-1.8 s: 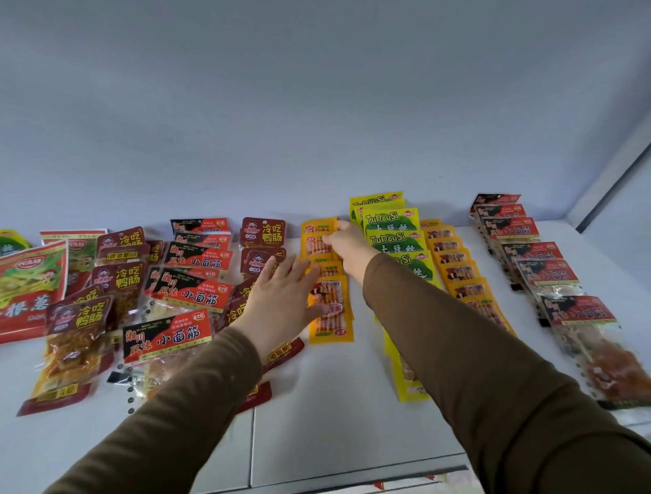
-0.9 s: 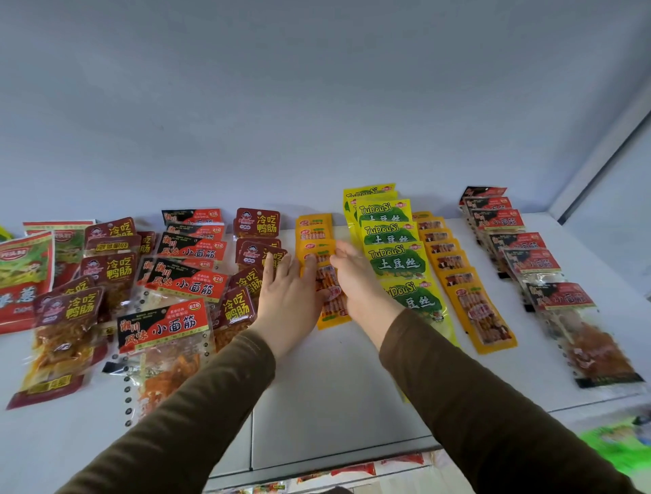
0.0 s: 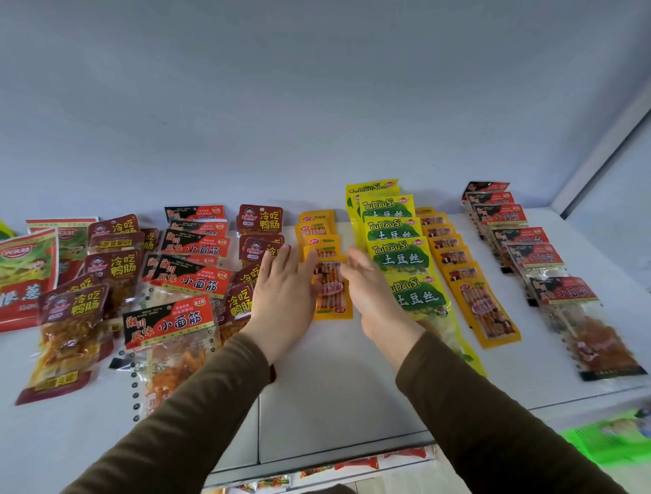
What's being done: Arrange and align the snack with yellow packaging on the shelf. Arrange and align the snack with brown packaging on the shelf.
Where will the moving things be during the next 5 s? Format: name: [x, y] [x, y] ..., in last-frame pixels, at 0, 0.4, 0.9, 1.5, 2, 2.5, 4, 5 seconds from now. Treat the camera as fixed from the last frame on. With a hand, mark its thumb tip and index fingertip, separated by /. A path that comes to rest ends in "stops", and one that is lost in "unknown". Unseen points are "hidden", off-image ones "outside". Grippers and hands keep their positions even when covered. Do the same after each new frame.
row of small orange-yellow snack packets: [324, 267] [326, 267] [327, 270] [326, 272] [328, 274] [329, 274] [327, 245] [327, 245]
long row of brown snack packets: [246, 285] [246, 285] [246, 285] [246, 285] [246, 285] [246, 285] [221, 302] [233, 298]
row of transparent snack packets with red-black tops: [180, 298] [180, 298] [180, 298] [180, 298] [180, 298] [180, 298] [184, 323] [167, 274]
left hand: [319, 277]/[313, 244] [312, 217]/[319, 225] [306, 214]/[323, 228] [302, 233]/[322, 243] [303, 213]/[318, 229] [300, 207]/[324, 231] [239, 314]/[230, 256] [277, 341]/[273, 303]
right hand: [345, 264]/[349, 246] [336, 216]/[319, 226] [342, 223]/[326, 227] [347, 226]/[329, 236] [351, 222]/[330, 233] [352, 217]/[327, 235] [233, 308]/[273, 259] [279, 274]/[288, 264]

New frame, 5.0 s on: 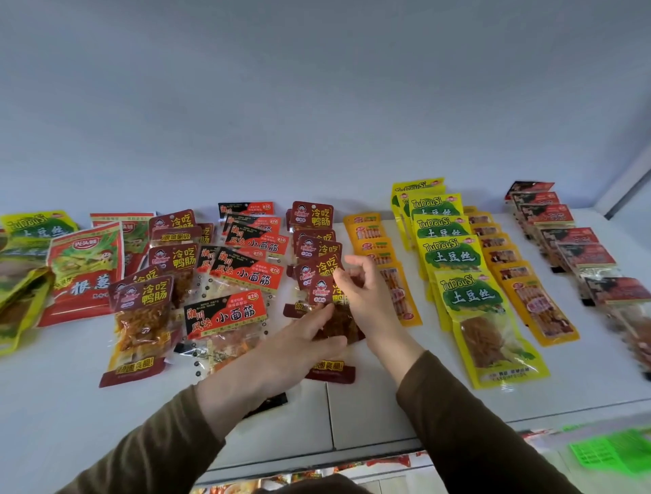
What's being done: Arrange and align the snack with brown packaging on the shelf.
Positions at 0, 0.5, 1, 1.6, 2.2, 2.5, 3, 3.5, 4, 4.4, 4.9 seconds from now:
long row of brown snack packets: [321, 288] [325, 291] [330, 292] [330, 293] [331, 301] [331, 305] [330, 308] [328, 309] [330, 309] stops
left hand: [351, 332]/[335, 296] [341, 328]/[316, 286] [337, 279]/[324, 249] [314, 223]/[319, 224] [306, 224]/[317, 232] [310, 227]/[322, 234] [307, 222]/[322, 230] [305, 223]/[319, 230] [305, 235]/[316, 242] [310, 243]/[328, 248] [317, 284]/[326, 281]
right hand: [338, 269]/[344, 259] [341, 272]/[346, 255] [339, 253]/[343, 242] [334, 220]/[328, 202] [335, 226]/[320, 223] [334, 226]/[320, 224] [329, 226]/[321, 225] [341, 207]/[323, 229] [353, 215]/[339, 228] [352, 225]/[333, 237] [358, 277]/[346, 270]

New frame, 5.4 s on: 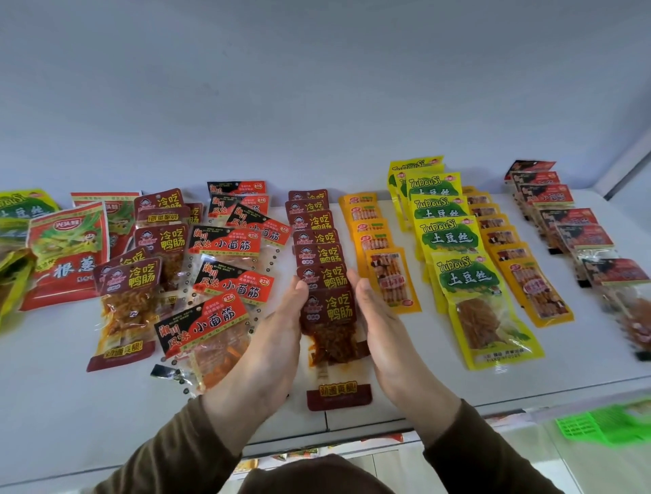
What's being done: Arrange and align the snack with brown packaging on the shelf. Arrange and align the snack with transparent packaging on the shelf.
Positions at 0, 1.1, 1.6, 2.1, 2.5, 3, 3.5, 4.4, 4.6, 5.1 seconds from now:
long row of brown snack packets: [327, 297] [330, 297] [315, 276] stops
row of transparent snack packets with red-black tops: [228, 286] [228, 286] [228, 286] [186, 316] [174, 321] [191, 316] [196, 312] [197, 299] [203, 281] [208, 295]
left hand: [305, 285]/[332, 277] [301, 273]/[322, 264] [273, 280]/[276, 254] [167, 321]/[162, 292] [178, 311]/[179, 277] [197, 313]/[194, 274] [203, 273]/[181, 228] [206, 283]/[206, 277] [203, 261]/[201, 257] [228, 300]/[186, 231]
right hand: [359, 279]/[343, 264] [361, 303]/[350, 279] [328, 294]/[329, 254] [222, 328]/[241, 284] [228, 321]/[258, 286] [235, 306]/[268, 256] [246, 293]/[261, 276] [221, 223]/[237, 240] [232, 235]/[250, 224] [252, 252]/[266, 235]

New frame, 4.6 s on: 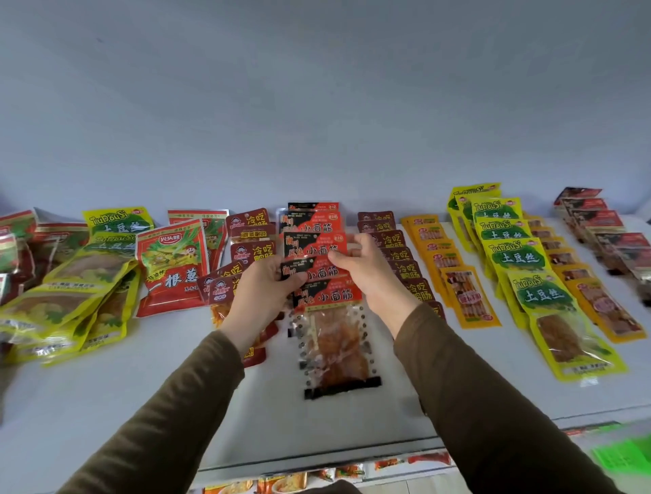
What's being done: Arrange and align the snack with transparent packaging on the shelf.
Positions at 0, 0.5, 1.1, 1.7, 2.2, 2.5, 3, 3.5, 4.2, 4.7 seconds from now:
row of transparent snack packets with red-black tops: [324, 291] [326, 304] [327, 304] [327, 305] [327, 304] [325, 306] [328, 306] stops
left hand: [307, 274]/[303, 270] [332, 310]/[289, 246] [318, 264]/[282, 227] [301, 246]/[285, 220] [306, 241]/[299, 224] [307, 235]/[309, 231] [282, 249]/[268, 233] [299, 268]/[282, 251] [291, 215]/[317, 240] [295, 207]/[316, 233]
right hand: [327, 251]/[339, 242] [340, 267]/[350, 251] [341, 242]/[341, 246] [333, 237]/[332, 235] [336, 236]/[335, 232] [328, 231]/[333, 230] [358, 236]/[366, 232] [359, 250]/[364, 243] [355, 212]/[341, 225] [339, 199]/[324, 224]

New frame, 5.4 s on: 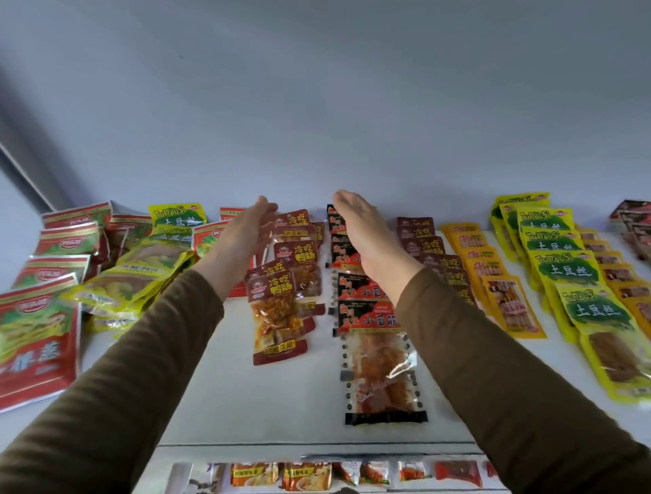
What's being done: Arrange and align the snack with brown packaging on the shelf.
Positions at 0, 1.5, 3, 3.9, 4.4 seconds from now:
short row of brown snack packets: [284, 282] [268, 305] [278, 313] [271, 323] [288, 325]
left hand: [265, 197]/[280, 211] [268, 219]/[290, 235] [268, 207]/[287, 231] [236, 313]/[240, 293] [250, 318]/[270, 324]
right hand: [338, 194]/[341, 190] [299, 218]/[298, 233] [311, 214]/[307, 234] [275, 299]/[299, 282] [301, 319]/[308, 302]

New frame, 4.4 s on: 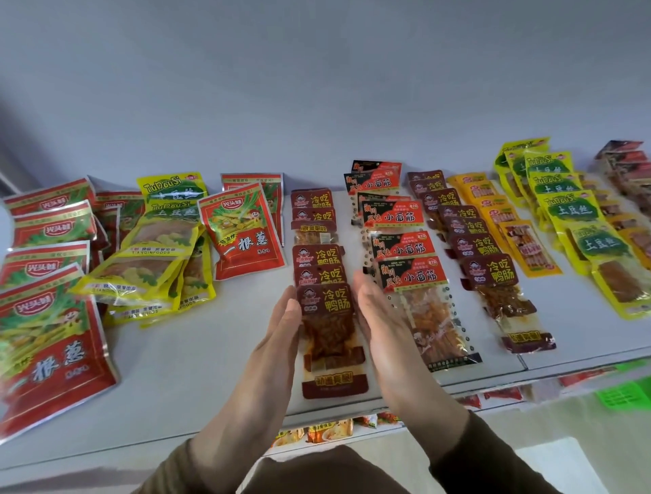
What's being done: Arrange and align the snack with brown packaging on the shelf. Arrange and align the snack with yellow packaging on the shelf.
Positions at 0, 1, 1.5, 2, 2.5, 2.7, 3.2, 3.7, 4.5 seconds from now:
short row of brown snack packets: [324, 291] [327, 289] [329, 288] [336, 283] [333, 288] [256, 244] stops
left hand: [288, 289]/[304, 293] [309, 194]/[305, 200] [291, 224]/[298, 220] [325, 277]/[313, 252] [311, 268]/[306, 247] [286, 247]/[280, 232] [234, 229]/[206, 196] [253, 251]/[233, 208] [231, 251]/[219, 205]
right hand: [360, 282]/[353, 265] [329, 202]/[329, 206] [346, 218]/[348, 209] [339, 265]/[340, 247] [339, 265]/[333, 242] [326, 241]/[319, 220] [236, 201]/[251, 204] [253, 213]/[258, 204] [266, 201]/[270, 196]

